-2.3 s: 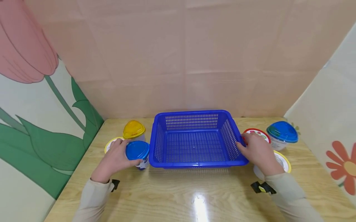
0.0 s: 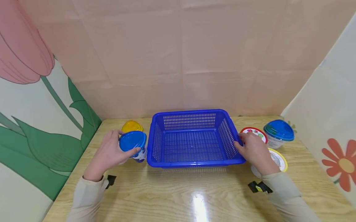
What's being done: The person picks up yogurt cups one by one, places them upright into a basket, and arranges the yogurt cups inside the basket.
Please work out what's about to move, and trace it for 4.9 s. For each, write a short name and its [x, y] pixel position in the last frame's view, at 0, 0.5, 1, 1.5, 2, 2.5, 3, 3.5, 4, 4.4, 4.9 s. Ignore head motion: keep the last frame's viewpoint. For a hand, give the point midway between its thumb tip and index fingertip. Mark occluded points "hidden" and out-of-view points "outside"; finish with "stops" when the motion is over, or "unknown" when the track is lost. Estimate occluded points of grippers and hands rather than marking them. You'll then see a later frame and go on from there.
yogurt cup with flat blue lid: [135, 146] [133, 142] [132, 138] [133, 135] [134, 130] [138, 126] [145, 123] [151, 121] [158, 122] [163, 123] [166, 122]
left hand: [137, 141] [135, 138] [134, 134] [135, 131] [136, 127] [140, 123] [147, 121] [154, 117] [162, 117] [167, 117] [170, 116]

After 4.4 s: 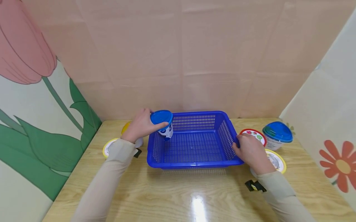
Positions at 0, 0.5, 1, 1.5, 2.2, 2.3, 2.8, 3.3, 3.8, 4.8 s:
yogurt cup with flat blue lid: [163, 124] [166, 123] [169, 125] [170, 127] [171, 130] [171, 130] [170, 128] stops
left hand: [167, 118] [170, 117] [173, 118] [173, 120] [176, 125] [177, 124] [174, 123] [172, 121] [173, 122] [170, 120]

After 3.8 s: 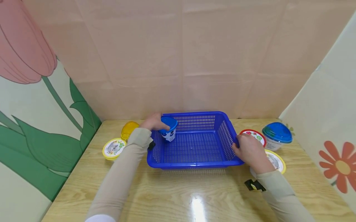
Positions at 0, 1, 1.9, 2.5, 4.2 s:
left hand: [173, 122] [170, 120] [150, 122] [125, 139] [122, 149]

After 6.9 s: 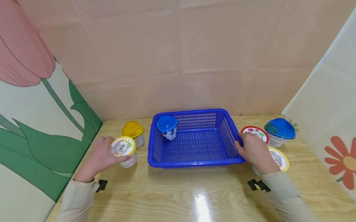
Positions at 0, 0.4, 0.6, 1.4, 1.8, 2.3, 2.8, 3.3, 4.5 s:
yogurt cup with yellow-rimmed white picture lid: [125, 152] [127, 149] [128, 148] [131, 142] [137, 137] [143, 135] [151, 134] [155, 134] [162, 136]
left hand: [130, 150] [132, 148] [133, 146] [136, 140] [140, 135] [147, 132] [156, 132] [161, 130] [168, 133]

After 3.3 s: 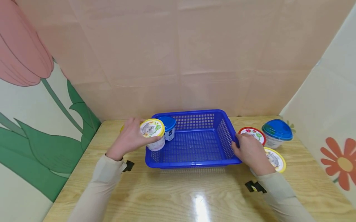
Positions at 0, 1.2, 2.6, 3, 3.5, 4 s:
yogurt cup with yellow-rimmed white picture lid: [154, 134] [160, 136] [165, 144] [166, 146] stops
left hand: [159, 131] [166, 133] [171, 141] [172, 142] [174, 144] [173, 140]

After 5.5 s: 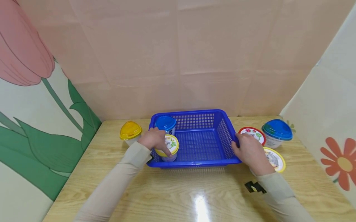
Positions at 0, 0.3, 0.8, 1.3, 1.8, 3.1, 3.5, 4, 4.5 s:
left hand: [174, 148] [174, 147] [174, 146] [174, 146] [173, 146] [142, 126] [138, 130] stops

